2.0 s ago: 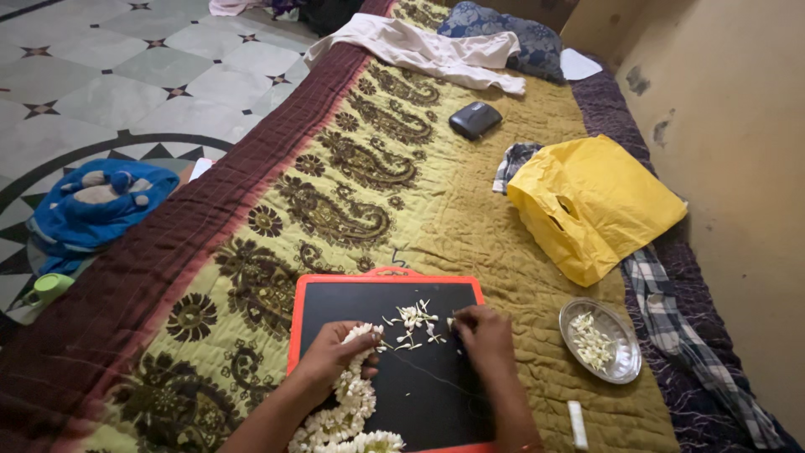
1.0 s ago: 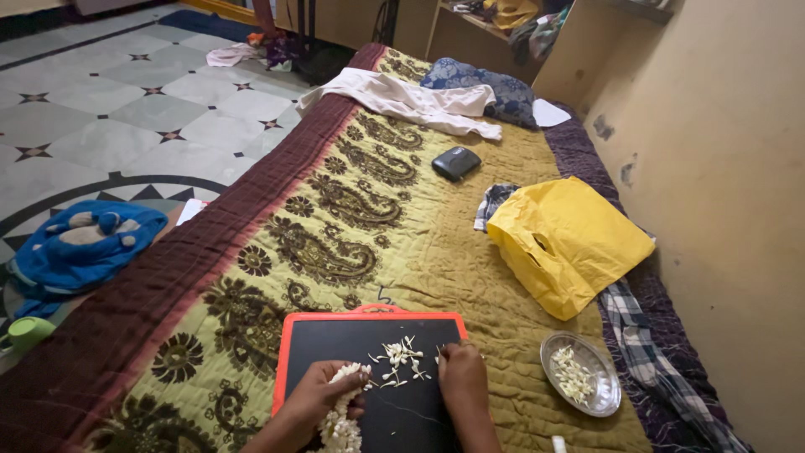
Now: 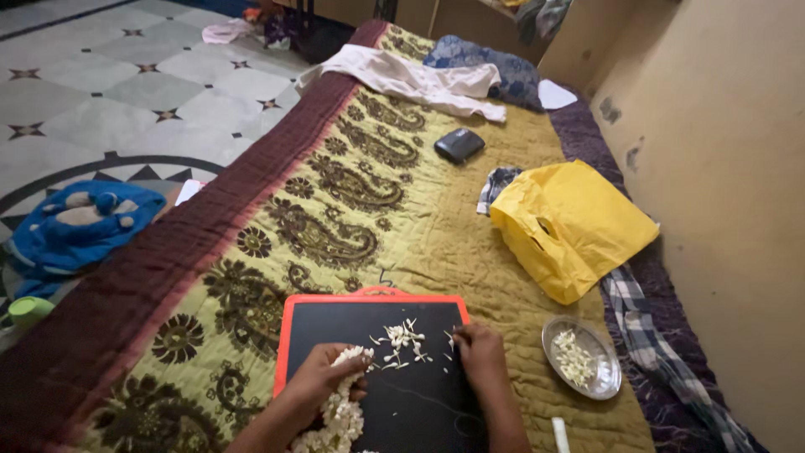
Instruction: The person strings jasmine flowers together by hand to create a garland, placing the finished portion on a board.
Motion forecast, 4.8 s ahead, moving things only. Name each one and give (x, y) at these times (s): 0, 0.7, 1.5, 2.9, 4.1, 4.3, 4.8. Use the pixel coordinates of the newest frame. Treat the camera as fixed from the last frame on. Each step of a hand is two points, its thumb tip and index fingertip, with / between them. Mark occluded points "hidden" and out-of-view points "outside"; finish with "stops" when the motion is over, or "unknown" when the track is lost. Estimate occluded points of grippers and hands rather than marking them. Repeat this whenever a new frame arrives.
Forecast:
white jasmine garland: (340, 410) (343, 405) (342, 413) (344, 410) (341, 400) (343, 391) (339, 382)
left hand: (366, 358)/(365, 368) (368, 357)/(366, 368) (368, 356)/(369, 366) (370, 356)/(368, 369) (358, 347)/(365, 347) (363, 351)/(367, 350) (352, 339)/(359, 339)
right hand: (459, 335)/(459, 328) (450, 332)/(458, 334) (448, 352)/(450, 350) (442, 334)/(449, 337) (372, 350)/(374, 351) (370, 348)/(374, 346) (365, 372)/(364, 352)

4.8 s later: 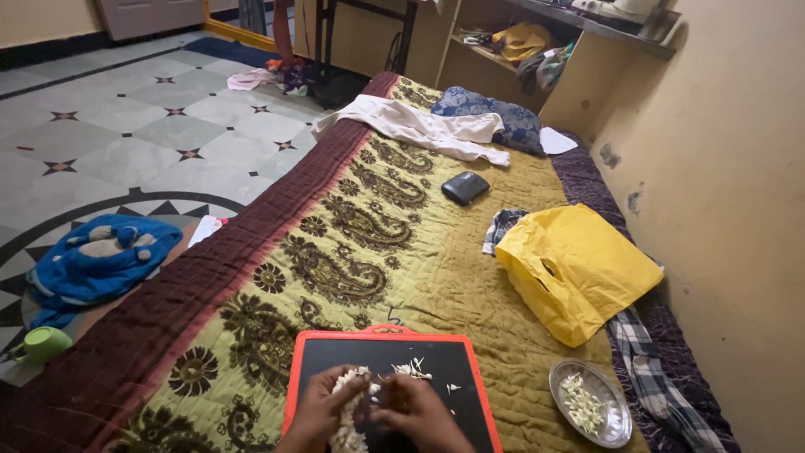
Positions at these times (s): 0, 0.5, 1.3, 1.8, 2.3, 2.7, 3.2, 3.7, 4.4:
white jasmine garland: (348, 423) (350, 425) (363, 424) (353, 424) (347, 429) (352, 445) (350, 435) (351, 418) (351, 420)
left hand: (362, 378)/(369, 379) (369, 392)/(372, 392) (377, 405)/(386, 402) (370, 397)/(374, 397) (367, 394)/(370, 393) (376, 396)/(381, 397) (372, 398)/(382, 399) (365, 389)/(375, 388) (363, 382)/(369, 393)
right hand: (376, 413)/(374, 392) (410, 382)/(412, 392) (389, 389)/(394, 390) (404, 380)/(412, 381) (428, 375)/(422, 380) (394, 387)/(393, 363) (379, 411)/(373, 400) (386, 397)/(381, 382) (442, 370)/(435, 353)

